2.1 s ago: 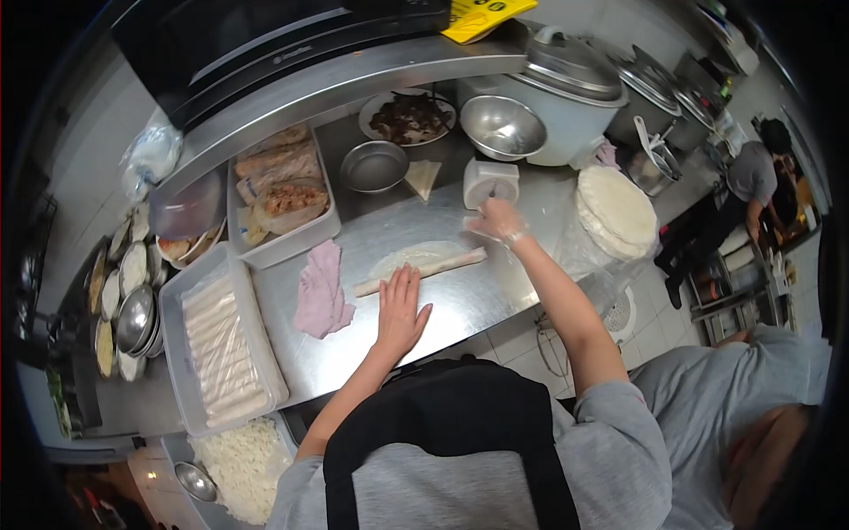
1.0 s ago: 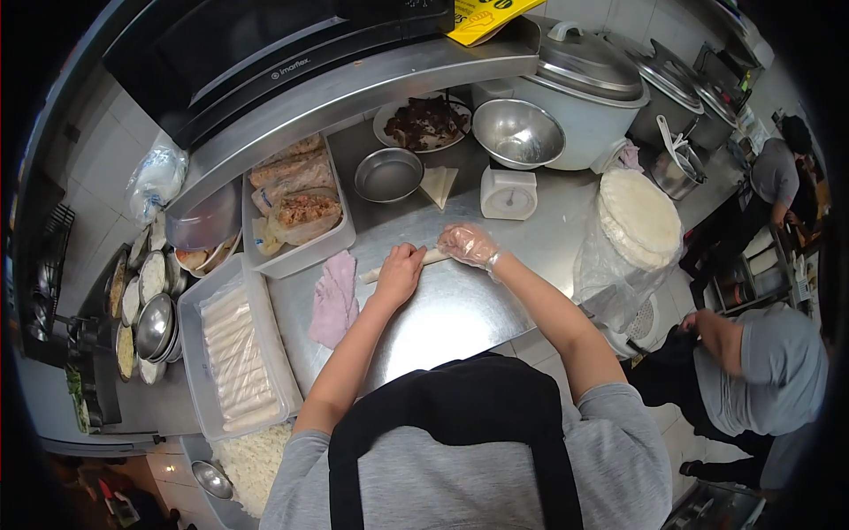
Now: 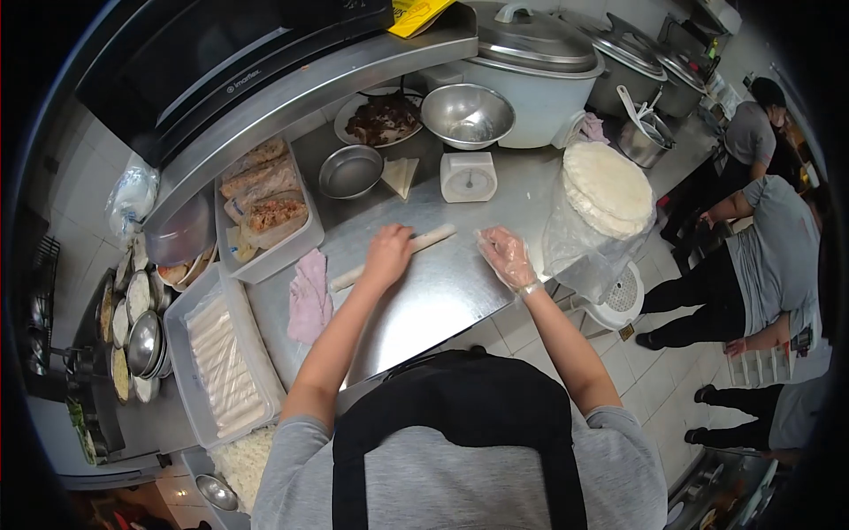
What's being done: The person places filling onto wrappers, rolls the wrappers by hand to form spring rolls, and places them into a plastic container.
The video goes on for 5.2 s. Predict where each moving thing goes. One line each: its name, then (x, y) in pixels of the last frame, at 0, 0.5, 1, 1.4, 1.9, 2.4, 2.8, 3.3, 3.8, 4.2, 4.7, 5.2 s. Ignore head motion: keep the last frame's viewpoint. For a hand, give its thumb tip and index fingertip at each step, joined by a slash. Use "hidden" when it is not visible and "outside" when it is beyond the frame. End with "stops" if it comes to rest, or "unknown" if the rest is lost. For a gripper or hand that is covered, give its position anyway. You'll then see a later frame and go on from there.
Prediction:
long white spring roll: (394, 256) (420, 218) (422, 231) (414, 228) (411, 244) (420, 235) (415, 198) (415, 204) (419, 217) (411, 227) (390, 220) (404, 266)
left hand: (411, 242)/(409, 227) (440, 222)/(430, 204) (448, 218)/(450, 210) (447, 201)/(446, 205) (448, 213)/(450, 197) (437, 191)/(440, 174) (448, 195)/(442, 197) (447, 203)/(445, 204) (453, 212)/(452, 214) (454, 212)/(440, 216) (277, 190)/(333, 156) (429, 243)/(437, 234)
right hand: (481, 241)/(482, 232) (492, 239)/(489, 221) (427, 237)/(419, 213) (458, 209)/(434, 177) (415, 229)/(415, 199) (427, 242)/(413, 247) (433, 222)/(418, 191) (426, 211)/(415, 189) (420, 227)/(414, 204) (419, 234)/(407, 204) (460, 230)/(432, 218) (405, 217)/(382, 203)

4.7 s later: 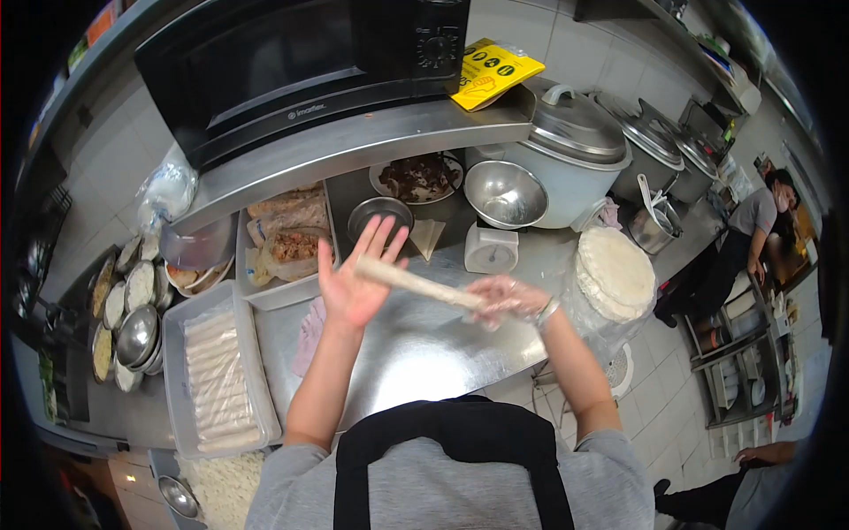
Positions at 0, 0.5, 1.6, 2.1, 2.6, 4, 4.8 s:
long white spring roll: (422, 285) (435, 333) (434, 296) (437, 311) (443, 305) (439, 297) (308, 395)
left hand: (323, 234)/(382, 213) (459, 316)/(465, 307) (462, 280)/(463, 270) (473, 287)/(467, 293) (467, 283)/(470, 238) (470, 298)/(465, 296) (215, 411)/(225, 363)
right hand: (487, 306)/(461, 289) (447, 291)/(428, 273) (436, 292)/(434, 268) (444, 298)/(439, 273) (445, 307)/(430, 312) (442, 310)/(443, 284) (332, 410)/(317, 399)

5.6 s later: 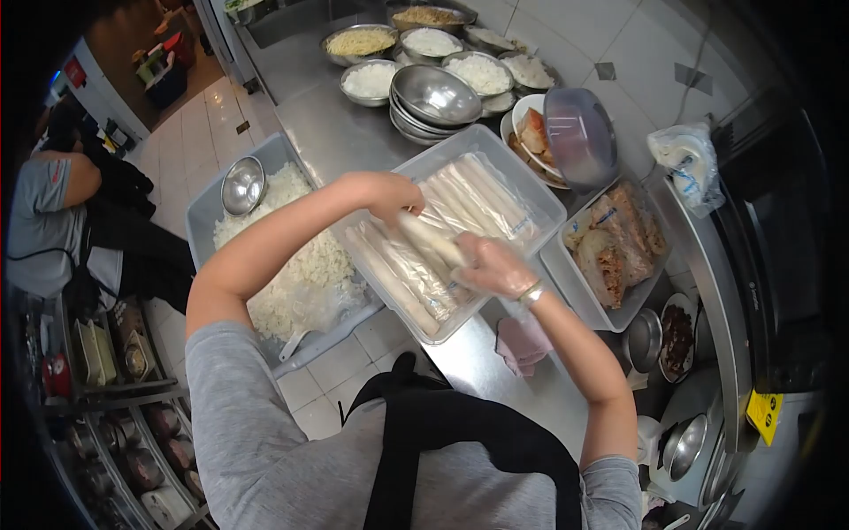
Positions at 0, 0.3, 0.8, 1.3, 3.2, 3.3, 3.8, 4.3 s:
long white spring roll: (438, 244) (404, 273) stops
round thin spring roll wrapper: (625, 528) (625, 528) (625, 528) (625, 528) outside outside outside (590, 492)
left hand: (390, 223)/(408, 210) (363, 239)/(380, 235) (378, 229)/(382, 236) (450, 321)/(462, 302) (557, 467)/(568, 460) (556, 465)/(567, 457) (573, 473)/(571, 472) (583, 477)/(591, 469)
right hand: (464, 265)/(461, 242) (420, 291)/(418, 266) (425, 289)/(427, 277) (602, 393)/(596, 390) outside outside outside (627, 526)/(624, 529)

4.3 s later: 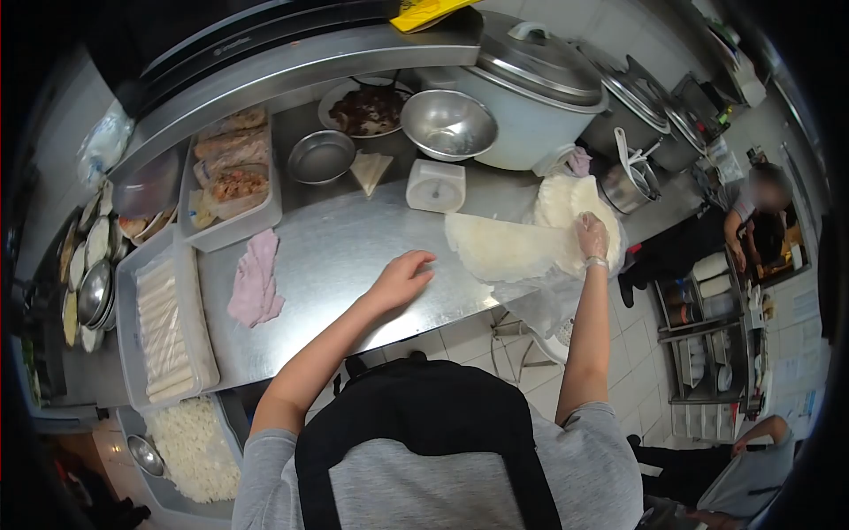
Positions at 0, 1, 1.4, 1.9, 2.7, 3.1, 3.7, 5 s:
round thin spring roll wrapper: (511, 246) (354, 288) (373, 267) (337, 264) stops
left hand: (432, 271)/(434, 256) (293, 282)/(296, 276) (350, 268)/(352, 235) (292, 330)/(296, 318) (285, 308)/(280, 290) (223, 290)/(220, 278) (241, 304)/(238, 296) (239, 303)/(240, 297)
right hand: (575, 213)/(580, 217) (543, 210)/(546, 200) (421, 235)/(424, 229) (428, 231)/(427, 228) (344, 222)/(347, 212) (223, 174)/(229, 173) (206, 171)/(201, 171) (229, 198)/(220, 187)

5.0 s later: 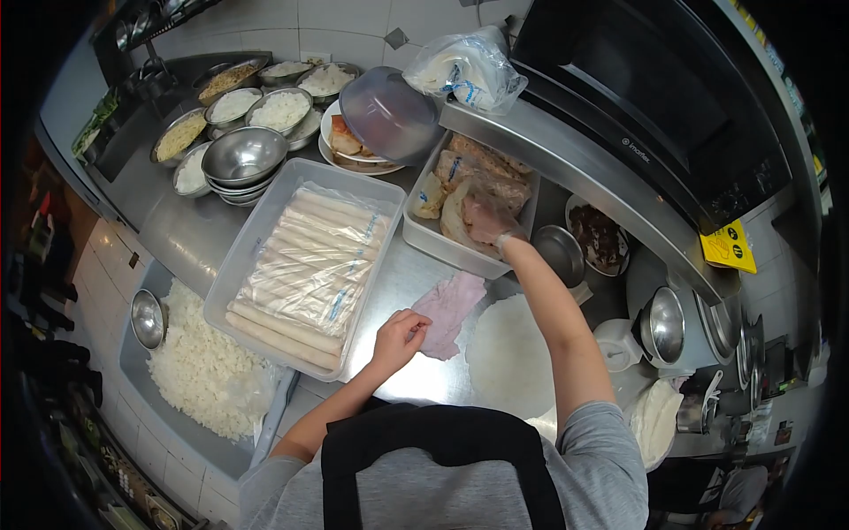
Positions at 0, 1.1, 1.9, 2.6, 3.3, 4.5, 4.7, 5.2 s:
handful of minced meat filling: hidden hidden hidden hidden (495, 211) (657, 336) stops
right hand: (470, 220)/(468, 201) (477, 207)/(478, 201) (493, 204)/(497, 199) (484, 202)/(485, 201) (489, 195)/(488, 187) (655, 332)/(655, 319) (665, 320)/(664, 310) (682, 322)/(680, 324)

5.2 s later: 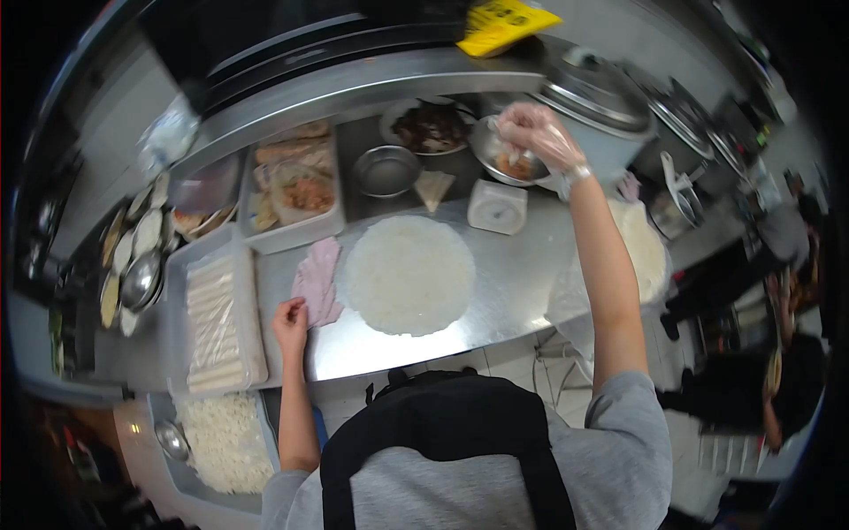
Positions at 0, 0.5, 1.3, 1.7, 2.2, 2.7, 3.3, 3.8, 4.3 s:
small clump of minced meat filling: hidden hidden hidden (290, 201) (306, 183) (513, 145) (513, 155) stops
left hand: (303, 304)/(302, 297) (300, 306)/(299, 299) (299, 306)/(299, 300) (300, 305)/(299, 300) (300, 304)/(300, 300) (303, 302)/(304, 297) (303, 304)/(302, 296) (303, 306)/(301, 296) (314, 396)/(310, 384)
right hand: (495, 127)/(499, 132) (299, 189)/(294, 184) (279, 193)/(276, 193) (274, 199)/(274, 198) (295, 159)/(295, 167) (507, 118)/(509, 129) (529, 107)/(531, 121) (526, 200)/(508, 192) (424, 328)/(393, 327)

